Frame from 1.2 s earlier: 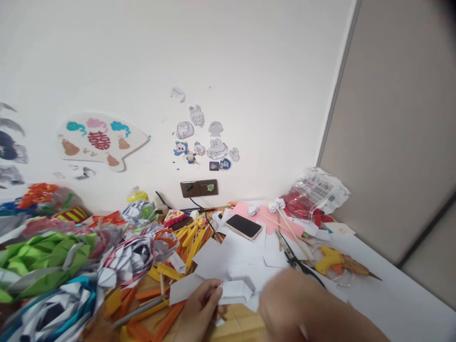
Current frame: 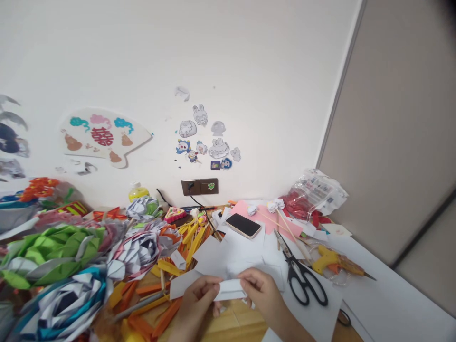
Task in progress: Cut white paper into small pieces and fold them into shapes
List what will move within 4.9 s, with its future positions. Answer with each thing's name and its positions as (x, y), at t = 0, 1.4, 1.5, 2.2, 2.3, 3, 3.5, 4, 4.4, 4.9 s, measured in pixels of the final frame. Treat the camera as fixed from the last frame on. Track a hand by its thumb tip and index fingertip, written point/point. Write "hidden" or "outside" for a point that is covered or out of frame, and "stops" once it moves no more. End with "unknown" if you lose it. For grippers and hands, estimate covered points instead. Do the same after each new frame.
left hand: (223, 282)/(224, 285) (229, 290)/(227, 298) (226, 287)/(227, 299) (228, 289)/(228, 295) (229, 290)/(229, 296) (228, 289)/(229, 303) (227, 286)/(226, 303) (225, 284)/(221, 299) (230, 293)/(230, 292) (229, 294)/(228, 296)
right hand: (238, 280)/(236, 283) (238, 288)/(233, 289) (238, 289)/(232, 290) (237, 289)/(232, 290) (237, 289)/(232, 292) (235, 291)/(230, 293) (235, 289)/(231, 295) (235, 293)/(231, 286) (235, 292)/(230, 288) (235, 294)/(232, 297)

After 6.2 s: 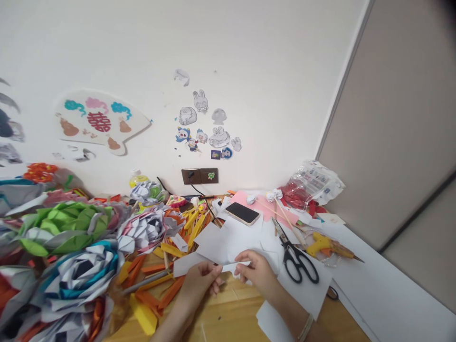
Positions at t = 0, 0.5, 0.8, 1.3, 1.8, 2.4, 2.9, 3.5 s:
folded white paper strip: (231, 268) (231, 267) (231, 266) (233, 264) (236, 266) (238, 277) (234, 282) (238, 269)
left hand: (225, 264)/(219, 276) (225, 263)/(221, 278) (226, 263)/(225, 282) (224, 262)/(223, 280) (227, 267)/(223, 285) (239, 281)/(231, 297) (237, 278)/(233, 295) (231, 273)/(226, 295)
right hand: (236, 266)/(237, 261) (235, 264)/(236, 260) (238, 259)/(236, 259) (244, 253)/(240, 252) (248, 249)/(241, 251) (241, 257)/(240, 279) (236, 264)/(244, 285) (247, 250)/(252, 269)

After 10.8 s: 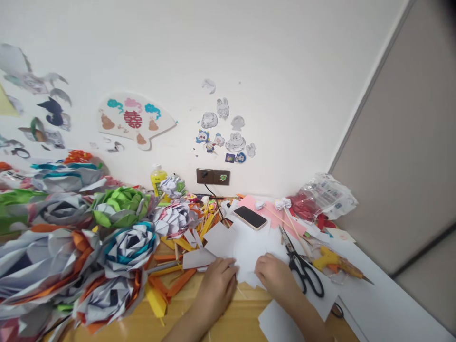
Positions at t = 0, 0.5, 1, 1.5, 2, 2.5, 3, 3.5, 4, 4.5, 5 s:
small creased white paper piece: (251, 277) (241, 270) (238, 269) (237, 270) (237, 269) (237, 268) (233, 268) (238, 268) (242, 276) (250, 296) (240, 275)
left hand: (232, 276)/(241, 271) (246, 275)/(247, 278) (237, 263)/(239, 273) (237, 264)/(235, 271) unknown
right hand: (262, 269)/(257, 277) (247, 265)/(240, 272) (241, 273)/(238, 265) (237, 274)/(239, 272) (234, 273)/(238, 275) (237, 267)/(241, 271) (239, 267)/(241, 271) (241, 265)/(244, 270) (240, 283)/(241, 283) (238, 289)/(241, 293) (242, 284)/(242, 290)

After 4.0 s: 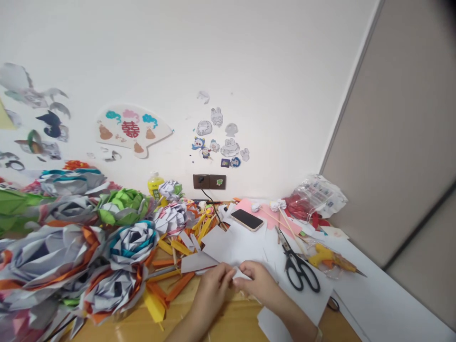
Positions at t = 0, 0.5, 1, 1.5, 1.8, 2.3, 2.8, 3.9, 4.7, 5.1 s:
small creased white paper piece: (240, 276) (249, 295) (238, 275) (231, 262) (239, 232) (237, 197) (241, 196) (249, 193) (244, 190) (248, 191)
left hand: (234, 271)/(234, 286) (236, 274)/(236, 289) (227, 261)/(226, 275) (219, 249)/(219, 254) (242, 227)/(242, 237) (242, 196)/(239, 212) (249, 197)/(247, 210) (257, 201)/(253, 209) (253, 197)/(246, 194) (246, 199)/(238, 184)
right hand: (238, 283)/(240, 283) (237, 288)/(239, 292) (240, 283)/(240, 290) (240, 265)/(235, 265) (241, 230)/(234, 224) (243, 220)/(236, 202) (247, 212)/(242, 201) (253, 201)/(252, 203) (252, 194)/(251, 188) (251, 197)/(250, 188)

